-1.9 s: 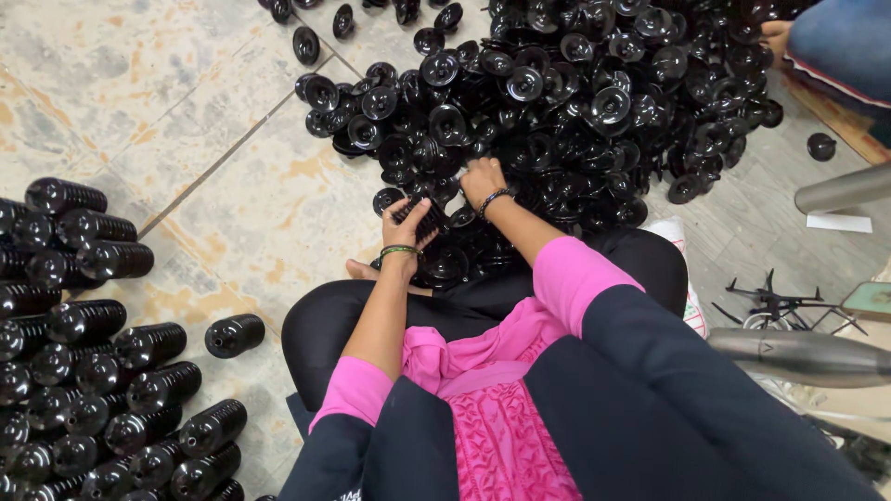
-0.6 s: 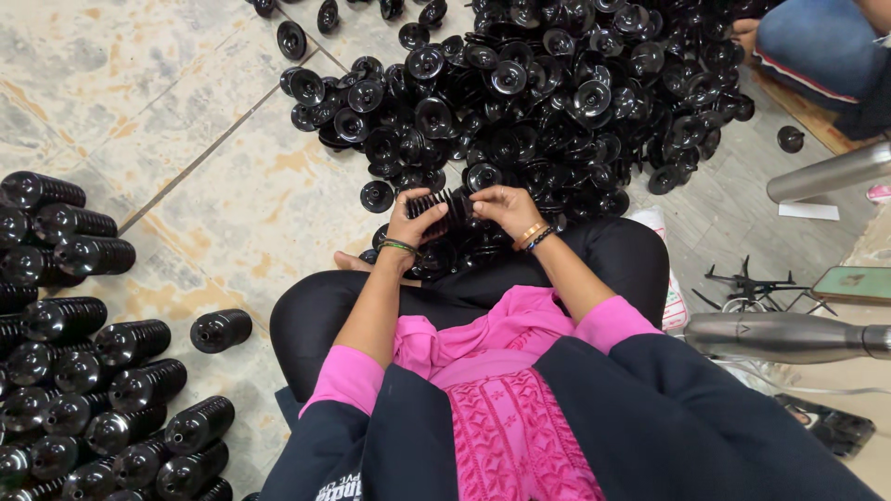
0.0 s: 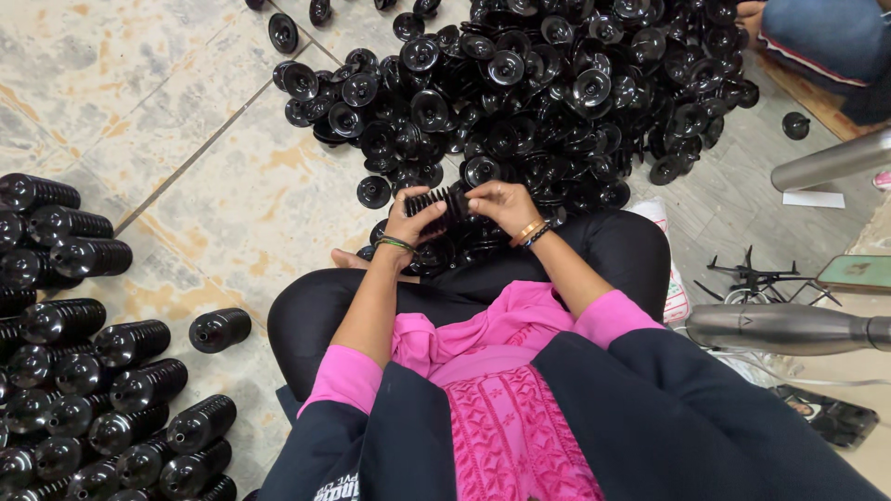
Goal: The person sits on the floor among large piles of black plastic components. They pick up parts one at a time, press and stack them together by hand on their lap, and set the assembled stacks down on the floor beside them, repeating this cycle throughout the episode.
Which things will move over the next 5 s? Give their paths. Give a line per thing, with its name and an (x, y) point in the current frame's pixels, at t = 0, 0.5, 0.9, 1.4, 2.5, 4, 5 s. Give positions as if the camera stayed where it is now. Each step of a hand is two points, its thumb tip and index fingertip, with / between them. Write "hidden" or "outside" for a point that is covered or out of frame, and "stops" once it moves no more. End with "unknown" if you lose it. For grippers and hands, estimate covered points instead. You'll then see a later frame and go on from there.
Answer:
stack of black plastic discs: (434, 206) (433, 204) (432, 203) (433, 203) (420, 248) (213, 368) (213, 368)
stack of black plastic discs: hidden hidden hidden hidden hidden (460, 218) (443, 233)
left hand: (439, 207)/(425, 192) (406, 180)/(415, 185) (401, 183)/(420, 184) (399, 183)/(420, 184) (433, 292)/(430, 240) (326, 305)/(316, 295) (425, 210)/(442, 205)
right hand: (471, 202)/(466, 194) (458, 196)/(455, 189) (456, 200)/(458, 188) (449, 206)/(457, 189) (444, 284)/(438, 225) (490, 218)/(487, 215) (458, 233)/(453, 230)

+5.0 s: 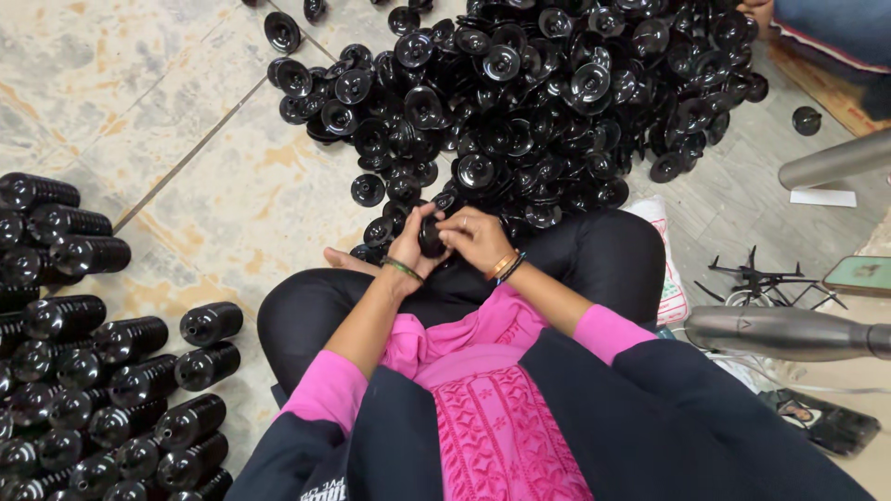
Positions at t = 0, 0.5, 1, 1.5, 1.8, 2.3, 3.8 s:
stack of black plastic discs: (432, 234) (410, 210) (430, 218) (429, 214) (407, 210) (427, 221) (428, 216)
left hand: (414, 210)/(432, 205) (427, 203)/(414, 190) (441, 220)/(433, 196) (448, 224)/(435, 200) (418, 201)/(408, 191) (447, 230)/(434, 205) (428, 210)/(423, 199)
right hand: (446, 234)/(441, 231) (496, 130)/(507, 118) (461, 226)/(452, 212) (457, 202)/(454, 197) (473, 160)/(465, 152) (449, 223)/(444, 217) (456, 215)/(445, 201)

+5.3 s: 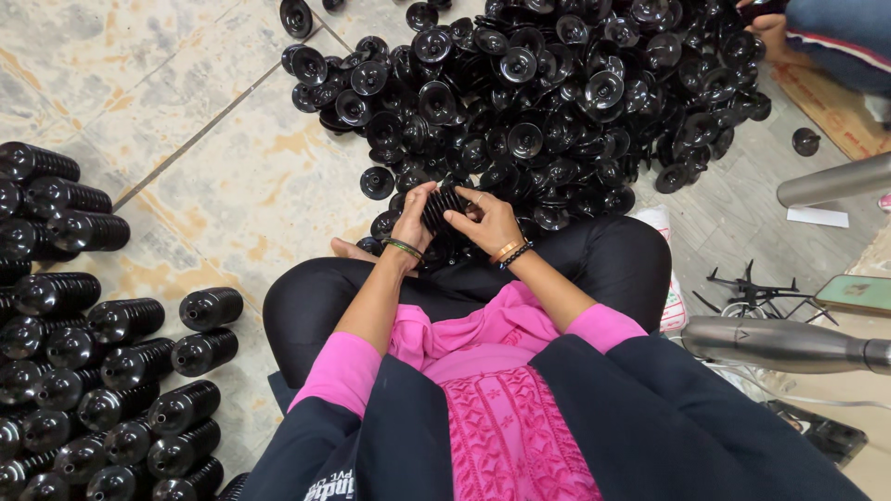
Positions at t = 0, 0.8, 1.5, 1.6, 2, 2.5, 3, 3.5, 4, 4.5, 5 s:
stack of black plastic discs: (444, 207) (416, 206) (420, 207) (421, 206) (428, 207) (437, 208) (428, 206) (454, 209) (442, 302) (255, 376) (241, 368)
left hand: (420, 186)/(435, 182) (419, 190)/(407, 188) (429, 191)/(415, 188) (427, 191)/(414, 188) (431, 195)/(420, 191) (453, 212)/(438, 194) (436, 197)/(423, 188) (449, 205)/(441, 187) (454, 336)/(442, 280) (284, 341)/(248, 345) (303, 363)/(288, 371)
right hand: (449, 217)/(459, 188) (521, 123)/(524, 109) (497, 153)/(513, 124) (500, 143)/(505, 133) (458, 209)/(449, 192) (476, 184)/(478, 181) (473, 191)/(482, 188) (480, 200)/(474, 192) (502, 256)/(495, 237) (602, 215)/(619, 205) (522, 183)/(537, 157)

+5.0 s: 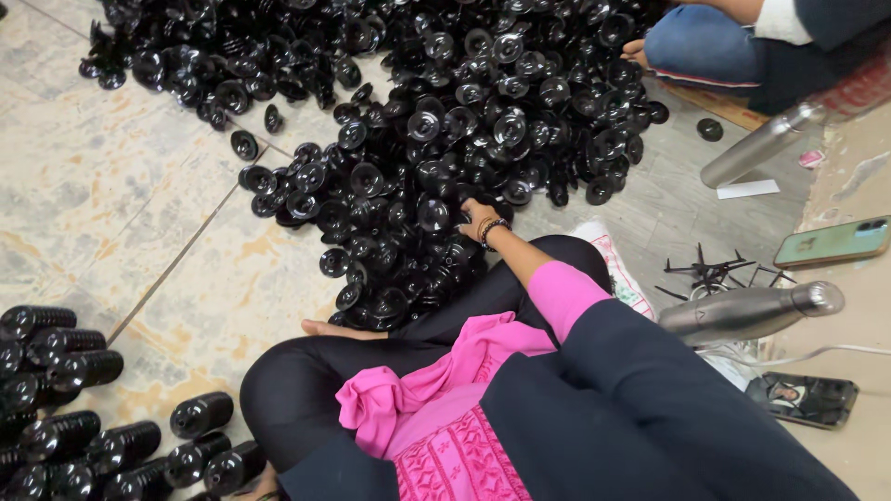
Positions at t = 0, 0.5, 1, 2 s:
small stack of black plastic discs: hidden (377, 294) (355, 283) (396, 275)
left hand: (292, 448)/(280, 460) (307, 342)/(308, 330) (346, 249)/(355, 255) (393, 267)/(395, 254)
right hand: (453, 230)/(461, 204) (399, 288)/(399, 280) (405, 211)/(396, 190) (409, 271)/(400, 261)

